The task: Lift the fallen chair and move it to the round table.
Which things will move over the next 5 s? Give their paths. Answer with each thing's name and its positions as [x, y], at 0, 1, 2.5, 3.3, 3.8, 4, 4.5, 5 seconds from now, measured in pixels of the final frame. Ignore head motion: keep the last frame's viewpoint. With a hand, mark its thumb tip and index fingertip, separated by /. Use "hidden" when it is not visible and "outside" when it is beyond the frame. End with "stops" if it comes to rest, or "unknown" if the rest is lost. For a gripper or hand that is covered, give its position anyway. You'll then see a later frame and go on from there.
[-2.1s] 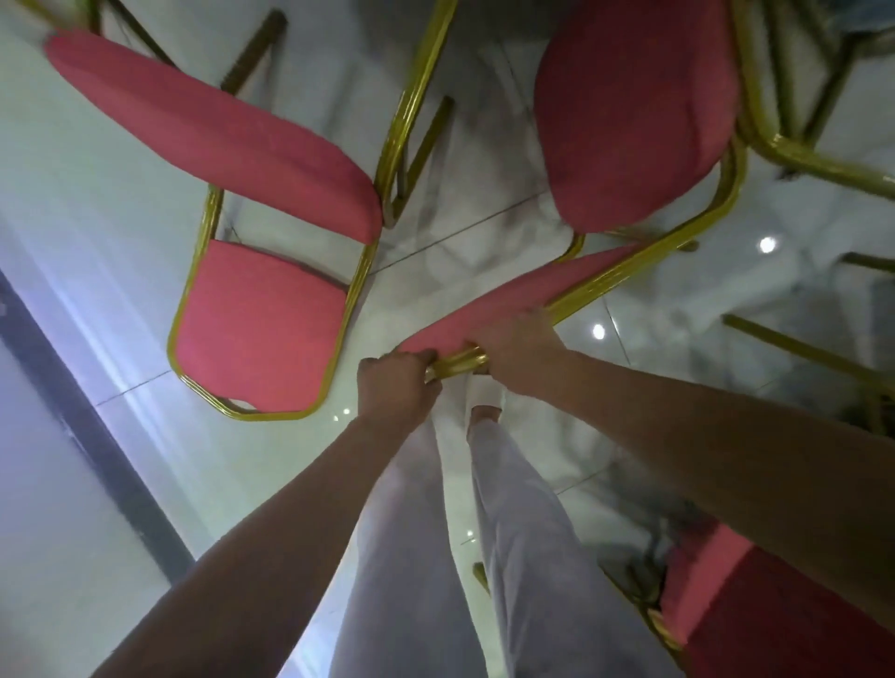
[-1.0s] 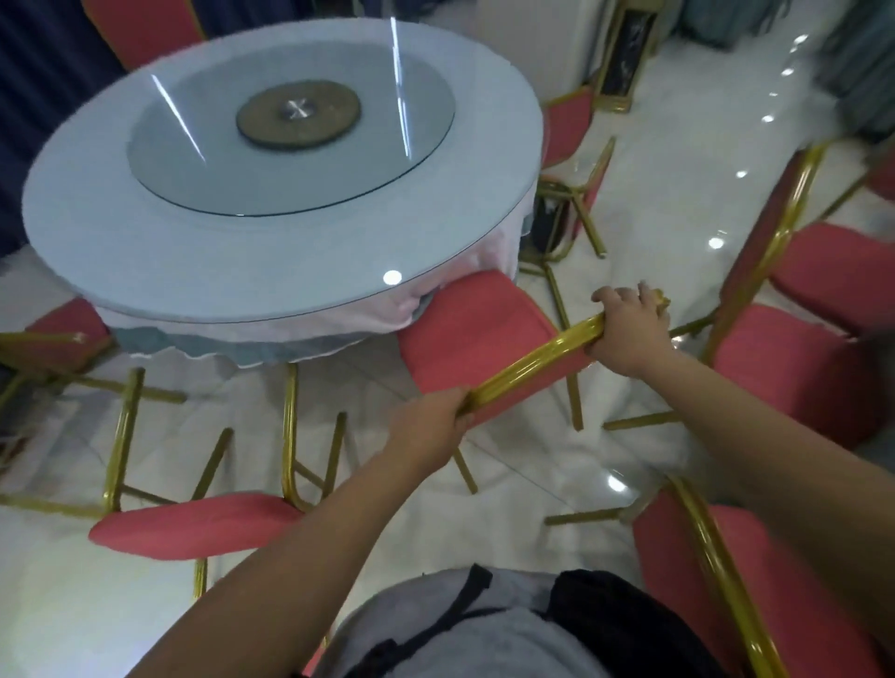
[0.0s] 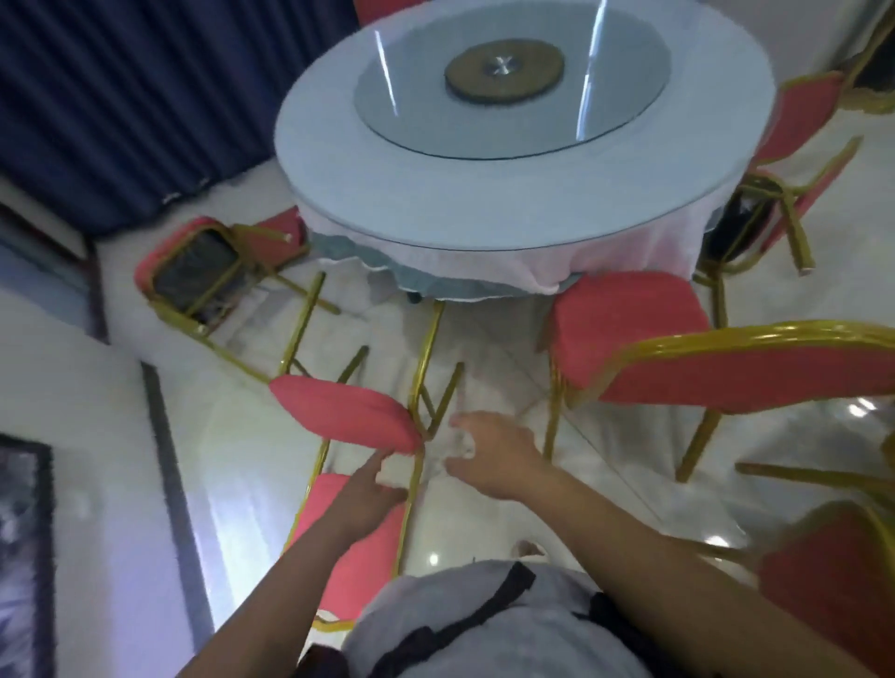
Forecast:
red banquet chair with gold frame: [357, 440] [357, 440] [342, 519] [299, 437] [320, 377] [310, 353] [520, 353] [520, 353]
left hand: [406, 492]/[396, 447] outside [276, 569]/[271, 578] [132, 521]/[139, 502] [155, 369]/[174, 357] [152, 366]/[174, 340] [89, 345]/[98, 339] [23, 310]/[29, 311]
right hand: [445, 459]/[450, 430] outside/[310, 616] [365, 568]/[391, 582] [353, 528]/[359, 525] [351, 432]/[386, 424] [269, 349]/[308, 344] [124, 315]/[141, 294] [92, 254]/[108, 242]

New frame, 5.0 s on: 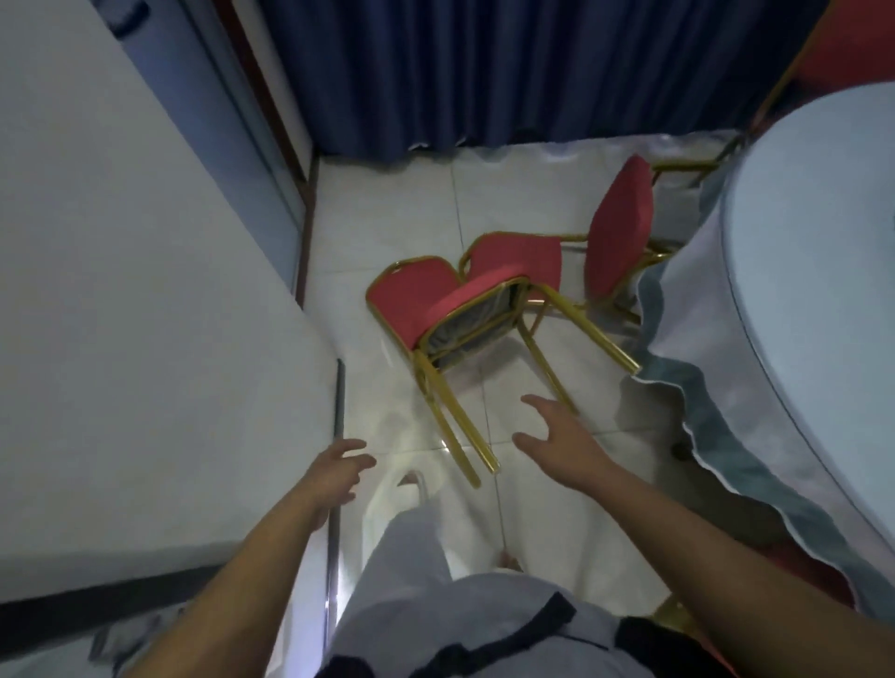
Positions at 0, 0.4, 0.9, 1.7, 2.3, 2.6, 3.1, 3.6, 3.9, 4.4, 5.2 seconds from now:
red banquet chair with gold frame: [459, 319] [459, 319] [459, 319] [472, 331] [464, 332] [438, 289] [444, 285] [473, 323] [505, 332] [552, 369] [533, 320]
left hand: [374, 460]/[370, 447] [380, 351]/[377, 351] [407, 302]/[400, 310] [437, 330]/[435, 344] [427, 329]/[426, 347] [401, 285]/[397, 304] [426, 312]/[405, 322] [468, 421]/[458, 398] [460, 452]/[449, 420] [491, 328]/[478, 290] [505, 214]/[504, 225]
right hand: [514, 436]/[523, 397] [513, 335]/[529, 315] [517, 242]/[526, 249] [504, 292]/[526, 301] [501, 288]/[518, 301] [485, 247]/[492, 258] [510, 254]/[512, 251] [529, 395]/[539, 376] [551, 427]/[568, 399] [562, 432]/[580, 411] [528, 223]/[552, 227]

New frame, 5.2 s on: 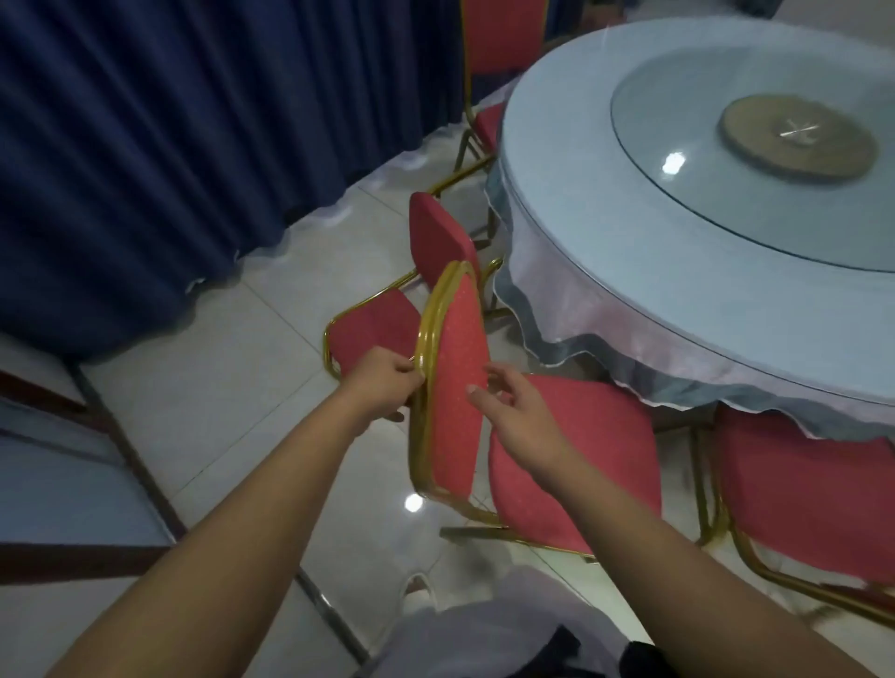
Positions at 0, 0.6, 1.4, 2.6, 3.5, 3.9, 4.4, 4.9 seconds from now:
red banquet chair with gold frame: [503, 433] [532, 358] [703, 579] stops
red banquet chair with gold frame: [420, 287] [420, 287] [420, 287] [420, 287] [359, 306] [341, 224] [375, 218] [511, 339]
left hand: [423, 373]/[431, 385] [435, 346]/[454, 328] [268, 230]/[278, 227] [316, 311]/[318, 307] [315, 281]/[313, 285] [261, 190]/[267, 194] [313, 116]/[326, 122] [306, 22]/[318, 26]
right hand: [468, 383]/[479, 361] [472, 252]/[507, 227] [332, 221]/[351, 222] [352, 346]/[364, 365] [354, 344]/[353, 354] [305, 283]/[299, 300] [351, 193]/[359, 206] [327, 68]/[329, 65]

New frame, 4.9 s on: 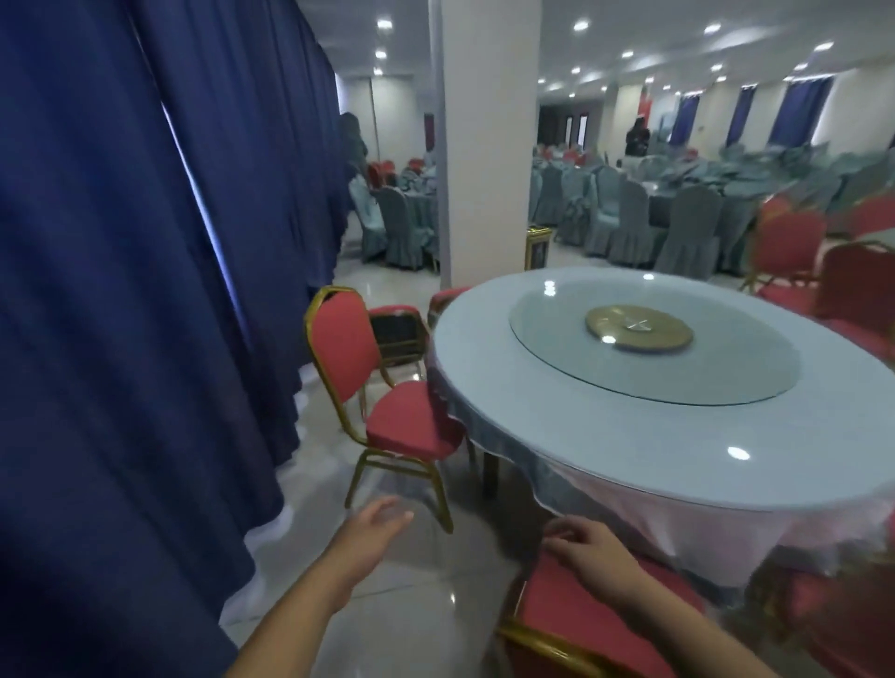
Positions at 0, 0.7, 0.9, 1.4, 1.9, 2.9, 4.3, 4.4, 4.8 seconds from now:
left hand: [410, 511]/[403, 499] [296, 384]/[296, 380] [278, 365]/[279, 362] [262, 292]/[265, 291] [302, 262]/[307, 262] [336, 268]/[339, 271] [374, 236]/[377, 238] [383, 236]/[385, 238] [408, 226]/[411, 228]
right hand: [545, 552]/[541, 545] [369, 385]/[369, 381] [351, 363]/[352, 360] [294, 302]/[298, 301] [308, 272]/[313, 270] [346, 253]/[351, 253] [385, 229]/[386, 228] [393, 228]/[394, 228] [405, 226]/[409, 229]

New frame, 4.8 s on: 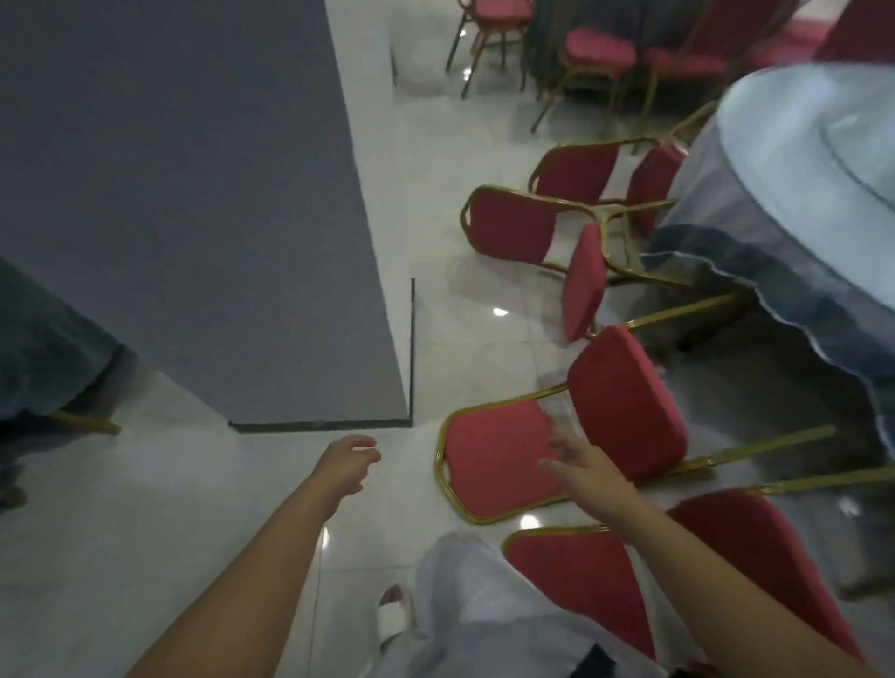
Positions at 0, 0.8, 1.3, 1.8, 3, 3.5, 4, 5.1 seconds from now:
red banquet chair with gold frame: [671, 580] [671, 580] [671, 580] [671, 580] [655, 593] [799, 611] outside outside
left hand: [376, 452]/[377, 443] [522, 409]/[525, 410] [528, 507]/[530, 505] [533, 524]/[534, 525] [565, 529]/[555, 529] [705, 521]/[711, 523] [867, 566]/[867, 562] [536, 381]/[536, 370]
right hand: [538, 464]/[543, 447] [635, 510]/[640, 512] outside outside [619, 664]/[604, 664] outside outside [676, 475]/[674, 489]

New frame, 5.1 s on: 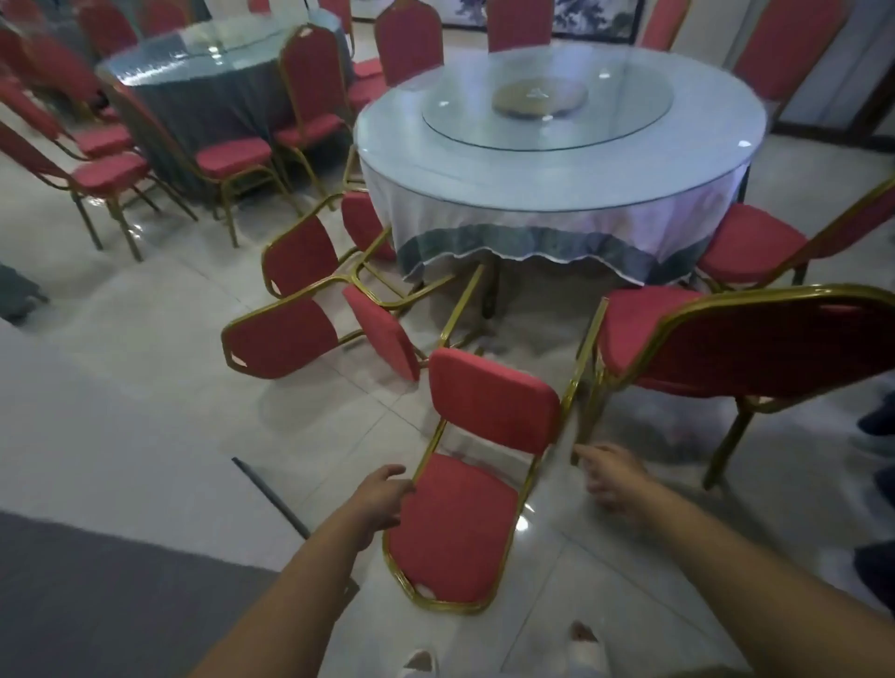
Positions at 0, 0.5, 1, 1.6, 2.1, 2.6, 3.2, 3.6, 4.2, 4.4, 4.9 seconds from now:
red banquet chair with gold frame: [478, 447] [478, 447] [478, 447] [480, 466] [494, 401] [532, 324] stops
left hand: [416, 483]/[407, 469] [367, 548]/[366, 541] [399, 542]/[384, 539] [390, 538]/[384, 539] [378, 475]/[376, 450] [422, 422]/[419, 399] [349, 345]/[348, 343] [292, 300]/[289, 306] [187, 274]/[184, 276] [168, 253]/[168, 255] [194, 210]/[200, 212]
right hand: [572, 447]/[581, 456] [499, 586]/[513, 595] [483, 564]/[506, 577] [500, 558]/[510, 574] [563, 499]/[564, 493] [518, 390]/[525, 382] [437, 328]/[444, 332] [363, 270]/[368, 275] [274, 246]/[279, 253] [249, 236]/[256, 241] [267, 223]/[272, 228]

